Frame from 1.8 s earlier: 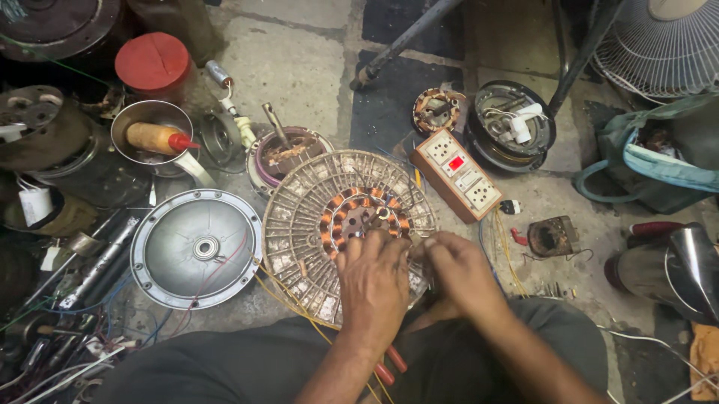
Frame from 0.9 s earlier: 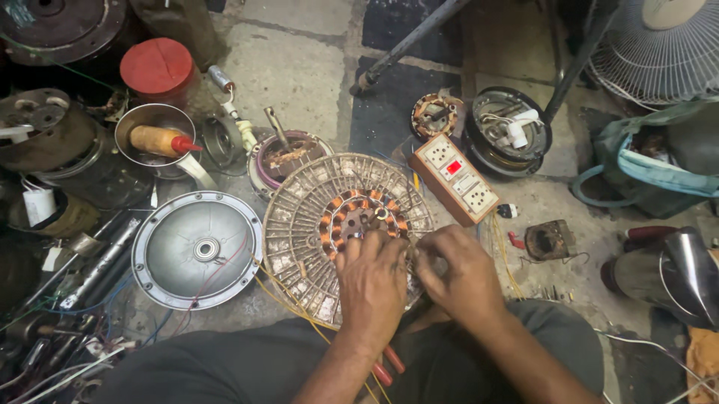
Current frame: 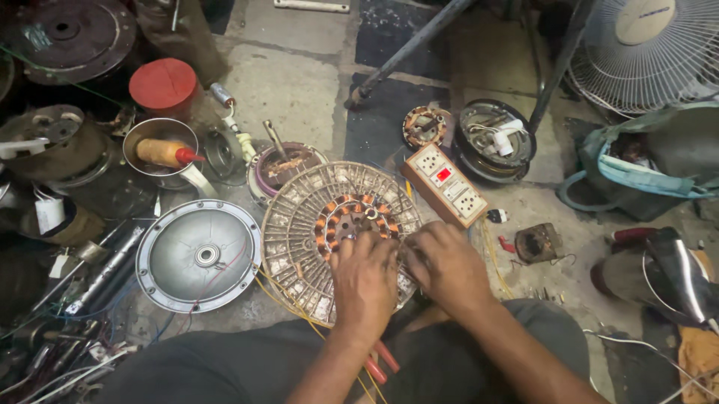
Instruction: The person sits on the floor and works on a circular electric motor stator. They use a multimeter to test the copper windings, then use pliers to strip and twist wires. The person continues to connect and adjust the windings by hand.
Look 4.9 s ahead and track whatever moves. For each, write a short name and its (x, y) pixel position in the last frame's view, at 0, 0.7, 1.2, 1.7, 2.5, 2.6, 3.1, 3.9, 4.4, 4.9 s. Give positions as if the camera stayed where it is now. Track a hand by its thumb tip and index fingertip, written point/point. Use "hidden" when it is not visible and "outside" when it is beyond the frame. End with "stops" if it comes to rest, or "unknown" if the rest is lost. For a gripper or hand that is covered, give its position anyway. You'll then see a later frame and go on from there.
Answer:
yellow test leads with black plug: (306, 318) (306, 318) (306, 318) (306, 318) (312, 346) (320, 343) (299, 382) (335, 341) (288, 340) (256, 343)
left hand: (396, 258)/(396, 244) (396, 257)/(396, 244) (396, 256)/(394, 245) (386, 273)/(383, 251) (277, 318)/(277, 296) (275, 313)/(279, 294) (259, 333)/(281, 327) (326, 333)/(322, 320) (288, 341)/(285, 331) (234, 350)/(233, 340)
right hand: (411, 257)/(414, 243) (411, 244)/(405, 250) (407, 258)/(405, 241) (418, 264)/(423, 251) outside/(360, 365) outside/(359, 362) outside/(373, 392) (576, 202)/(579, 185) (511, 198)/(511, 200) (495, 183)/(500, 179)

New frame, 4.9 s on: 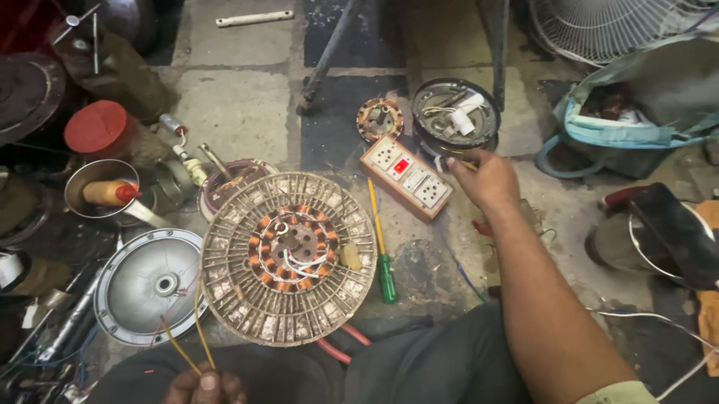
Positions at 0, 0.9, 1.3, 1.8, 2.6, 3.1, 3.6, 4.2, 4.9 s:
yellow test leads with black plug: (209, 373) (271, 384) (330, 365) (376, 394) stops
left hand: (207, 377)/(208, 367) (266, 375)/(258, 366) (328, 353)/(320, 350) (297, 325)/(292, 338) (304, 339)/(294, 347) (305, 337)/(296, 350) (305, 339)/(295, 347) (306, 340)/(295, 347) (303, 335)/(293, 343)
right hand: (455, 165)/(462, 160) (408, 264)/(407, 249) (351, 342)/(335, 342) (386, 295)/(391, 311) (375, 295)/(382, 312) stops

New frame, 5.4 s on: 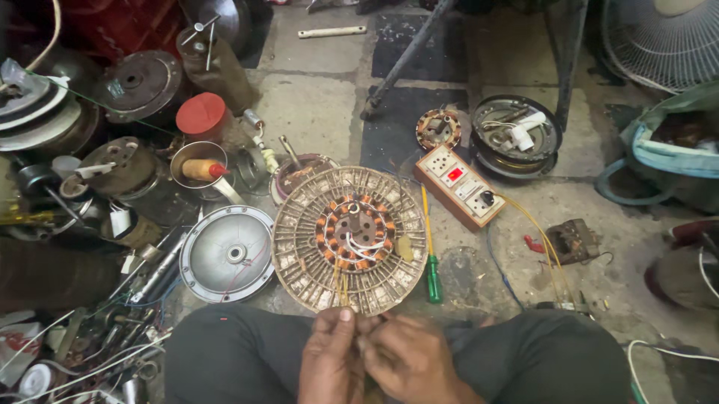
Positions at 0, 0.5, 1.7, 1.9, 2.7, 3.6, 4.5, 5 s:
yellow test leads with black plug: (351, 316) (263, 338) (375, 356) stops
left hand: (342, 312)/(348, 309) (261, 337)/(268, 334) (373, 263)/(374, 247) (368, 259)/(367, 247) (373, 256)/(371, 247) (371, 257)/(367, 248) (365, 251)/(374, 221) (373, 241)/(377, 233)
right hand: (369, 342)/(378, 339) (485, 204)/(495, 186) (393, 252)/(393, 262) (390, 254)/(388, 259) (391, 250)/(391, 250) (397, 252)/(398, 245) (391, 243)/(388, 245) (391, 247)/(394, 246)

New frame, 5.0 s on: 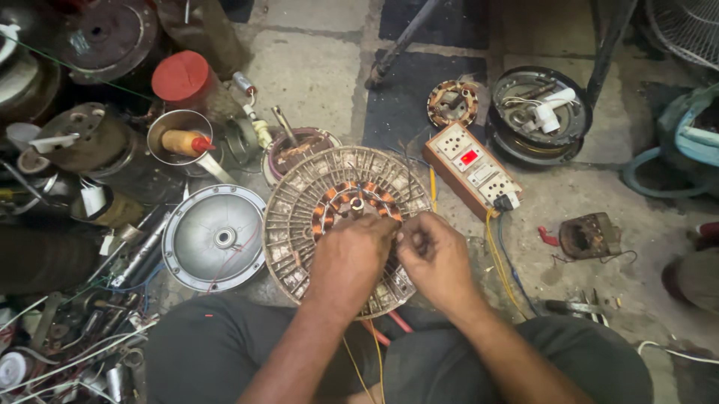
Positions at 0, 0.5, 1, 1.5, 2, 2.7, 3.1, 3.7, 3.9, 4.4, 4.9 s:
left hand: (384, 237)/(389, 228) (380, 238)/(384, 227) (381, 236)/(388, 225) (383, 237)/(389, 223) (381, 234)/(383, 226) (381, 231)/(382, 214) (381, 230)/(379, 209) (394, 232)/(392, 230) (394, 233)/(387, 232) (396, 231)/(388, 229) (396, 230)/(390, 222)
right hand: (400, 240)/(404, 239) (410, 235)/(406, 234) (402, 235)/(403, 233) (397, 242)/(395, 237) (400, 248)/(396, 249) (392, 229)/(390, 214) (407, 221)/(409, 217) (425, 216)/(424, 214) (432, 207)/(431, 201) (425, 204)/(424, 207) (402, 232)/(399, 221)

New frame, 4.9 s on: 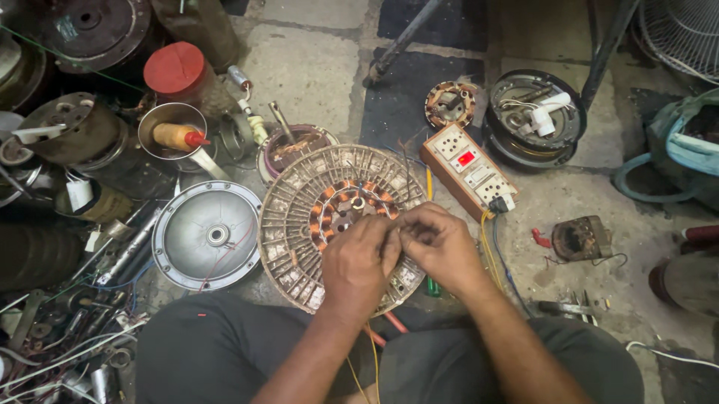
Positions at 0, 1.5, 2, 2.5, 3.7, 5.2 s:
left hand: (396, 234)/(391, 226) (396, 239)/(396, 223) (398, 240)/(396, 226) (396, 241)/(396, 225) (400, 244)/(404, 228) (400, 253)/(403, 232)
right hand: (401, 235)/(398, 224) (415, 231)/(413, 230) (441, 216)/(438, 211) (412, 238)/(413, 226) (414, 235)/(413, 233) (622, 402)/(650, 379)

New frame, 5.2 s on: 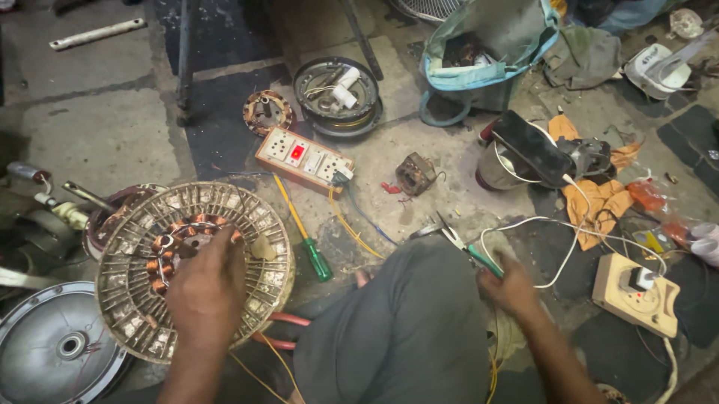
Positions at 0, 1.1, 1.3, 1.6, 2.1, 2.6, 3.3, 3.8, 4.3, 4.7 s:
red-handled wire stripper: hidden hidden (436, 160) (280, 200) (294, 212) (293, 219) (295, 218) (294, 202) (289, 213) (294, 222)
left hand: (241, 251)/(233, 231) (243, 239)/(236, 225) (244, 239)/(236, 227) (243, 244)/(234, 229) (243, 239)/(234, 225) (242, 238)/(233, 225) (242, 237)/(232, 227) (242, 237)/(232, 227) (242, 238)/(233, 228) (238, 238)/(220, 213)

